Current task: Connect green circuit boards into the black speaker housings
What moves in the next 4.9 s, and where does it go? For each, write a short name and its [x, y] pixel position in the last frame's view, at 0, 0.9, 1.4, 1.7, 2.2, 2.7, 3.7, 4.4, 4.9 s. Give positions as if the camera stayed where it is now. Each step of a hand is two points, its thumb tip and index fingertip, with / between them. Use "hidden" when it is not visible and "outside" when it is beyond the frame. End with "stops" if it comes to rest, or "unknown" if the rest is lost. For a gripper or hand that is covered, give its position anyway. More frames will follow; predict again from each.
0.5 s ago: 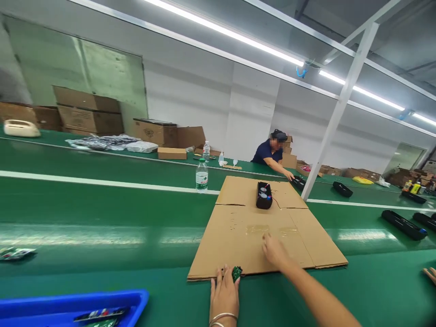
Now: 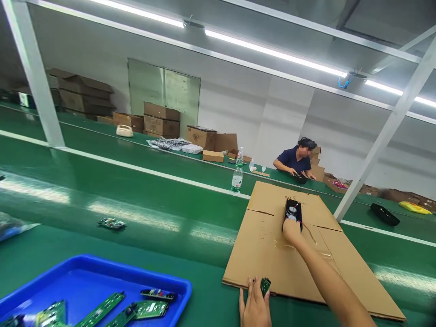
green circuit board: [265, 286] [240, 272] [250, 308] [272, 305] [277, 299] [286, 291] [296, 301] outside outside
black speaker housing: [293, 216] outside outside outside outside outside outside outside outside
left hand: [261, 292]/[260, 279] [241, 259]/[243, 260] [254, 307]/[254, 279] [276, 310]/[264, 289] [279, 310]/[270, 290] [284, 296]/[280, 288] [295, 310]/[293, 297] outside outside/[301, 320]
right hand: [282, 226]/[286, 223] outside outside outside [306, 301]/[301, 294] [304, 299]/[296, 305] [300, 308]/[293, 325] outside/[327, 322] outside

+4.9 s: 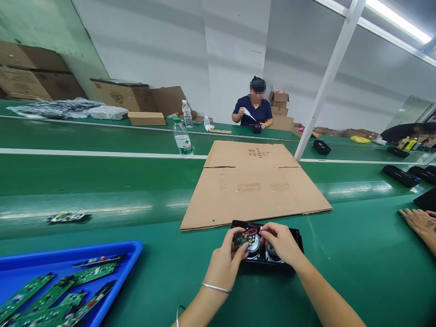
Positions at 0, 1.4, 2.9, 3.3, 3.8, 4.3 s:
right hand: [262, 234]/[259, 238] [254, 242]/[253, 247] [257, 247]/[253, 251] [258, 245]/[257, 254] [258, 244]/[257, 253] [257, 244]/[253, 238]

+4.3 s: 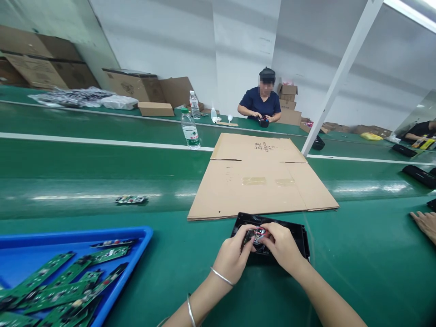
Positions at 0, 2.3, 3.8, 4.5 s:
green circuit board: hidden [227, 207] [216, 203] [220, 227]
black speaker housing: [263, 122] [263, 122] [280, 236] [288, 248]
left hand: [253, 238]/[258, 230] [213, 199]/[217, 202] [206, 196]/[213, 198] [226, 207]/[226, 212]
right hand: [262, 237]/[258, 231] [292, 216]/[281, 206] [268, 255]/[269, 248] [243, 222]/[242, 221]

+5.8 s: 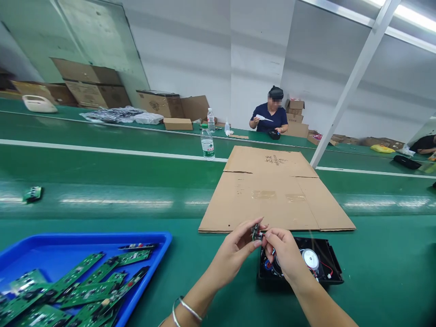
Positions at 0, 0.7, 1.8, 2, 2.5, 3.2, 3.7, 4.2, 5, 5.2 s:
green circuit board: [257, 233] [257, 245] [284, 247] [285, 247] [288, 256] [296, 260] [286, 247] [290, 253] [294, 261] [296, 261]
left hand: [261, 242]/[263, 218] [261, 257]/[267, 230] [286, 244]/[282, 233] [288, 248]/[284, 233] [292, 256]/[291, 238] [296, 259]/[304, 248] [291, 251]/[288, 239] [295, 257]/[290, 244] [301, 265]/[298, 256] [300, 267]/[301, 257]
right hand: [265, 235]/[264, 245] [260, 242]/[261, 257] [302, 256]/[299, 255] [300, 259]/[296, 264] [297, 264]/[292, 272] [296, 263]/[293, 262] [329, 256]/[315, 257] [322, 255]/[318, 256] [303, 269]/[301, 275] [302, 269]/[301, 275]

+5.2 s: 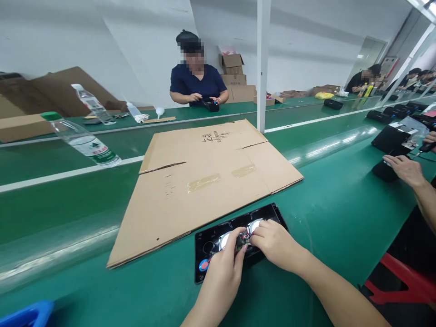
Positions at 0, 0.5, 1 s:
right hand: [252, 240]/[253, 246] [251, 241]/[245, 237] [256, 264]/[248, 219]

